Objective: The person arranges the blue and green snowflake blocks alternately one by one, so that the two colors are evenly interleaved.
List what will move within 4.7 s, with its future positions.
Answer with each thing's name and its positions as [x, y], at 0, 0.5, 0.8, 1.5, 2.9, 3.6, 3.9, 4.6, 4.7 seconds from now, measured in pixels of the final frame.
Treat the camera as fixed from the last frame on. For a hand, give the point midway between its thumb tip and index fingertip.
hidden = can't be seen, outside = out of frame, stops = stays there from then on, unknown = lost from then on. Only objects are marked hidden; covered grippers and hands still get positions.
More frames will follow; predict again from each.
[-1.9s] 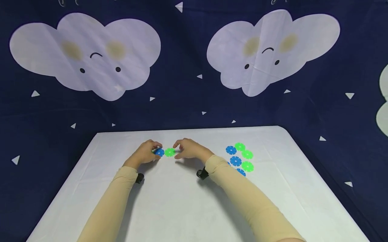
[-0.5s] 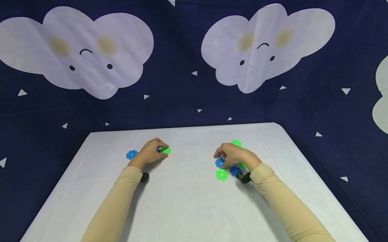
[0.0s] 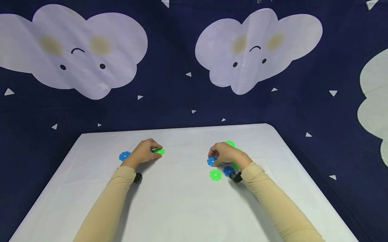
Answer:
blue snowflake block: [212, 161] [211, 161] [211, 160] [210, 160] [210, 159] [204, 158] [196, 156] [181, 149] [180, 149]
right hand: [213, 162] [212, 162] [211, 161] [211, 162] [210, 161] [203, 160] [195, 157] [181, 150] [179, 149]

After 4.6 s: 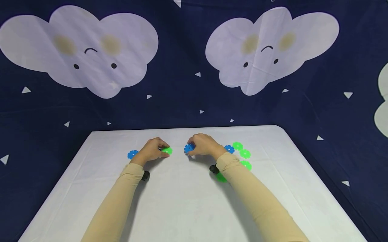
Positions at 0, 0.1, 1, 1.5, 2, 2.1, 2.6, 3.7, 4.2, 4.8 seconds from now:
blue snowflake block: [189, 149] [188, 149] [179, 150] stops
right hand: [188, 149] [187, 149] [178, 151] [177, 151] [177, 151] [177, 150] [177, 151] [179, 150] [198, 144] [220, 162]

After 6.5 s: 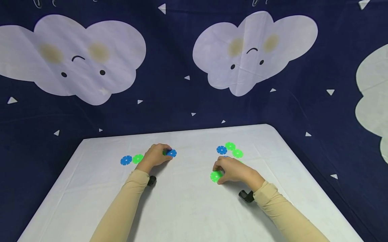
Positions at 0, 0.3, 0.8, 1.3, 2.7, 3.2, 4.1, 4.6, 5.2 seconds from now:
green snowflake block: [216, 176] [215, 176] [215, 177] [215, 177] [197, 156] [188, 154] [183, 153] stops
right hand: [217, 179] [216, 179] [215, 180] [215, 180] [196, 157] [187, 155] [181, 154] stops

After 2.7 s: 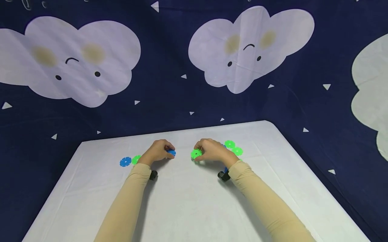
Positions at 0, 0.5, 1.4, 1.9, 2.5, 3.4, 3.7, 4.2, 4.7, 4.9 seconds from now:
green snowflake block: [196, 155] [187, 153] [182, 153] stops
right hand: [195, 156] [186, 154] [180, 153] [180, 152] [180, 152] [185, 150] [191, 147] [203, 143] [216, 144] [220, 146]

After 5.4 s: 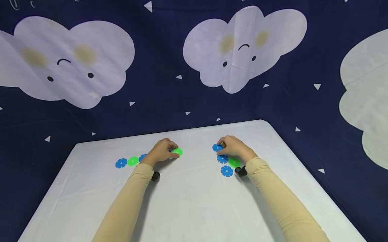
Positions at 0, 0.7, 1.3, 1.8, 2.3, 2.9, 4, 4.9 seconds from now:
blue snowflake block: [218, 148] [217, 147] [217, 146] [217, 147] [215, 149] [217, 150] [207, 147] [192, 148]
right hand: [218, 149] [218, 148] [216, 147] [216, 148] [215, 148] [215, 151] [206, 148] [192, 150]

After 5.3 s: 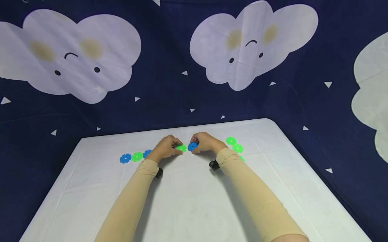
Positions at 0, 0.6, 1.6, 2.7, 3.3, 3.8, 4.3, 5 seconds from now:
left hand: [183, 149] [183, 149] [183, 149] [184, 149] [190, 148] stops
right hand: [192, 149] [191, 149] [191, 149] [207, 138] [228, 140] stops

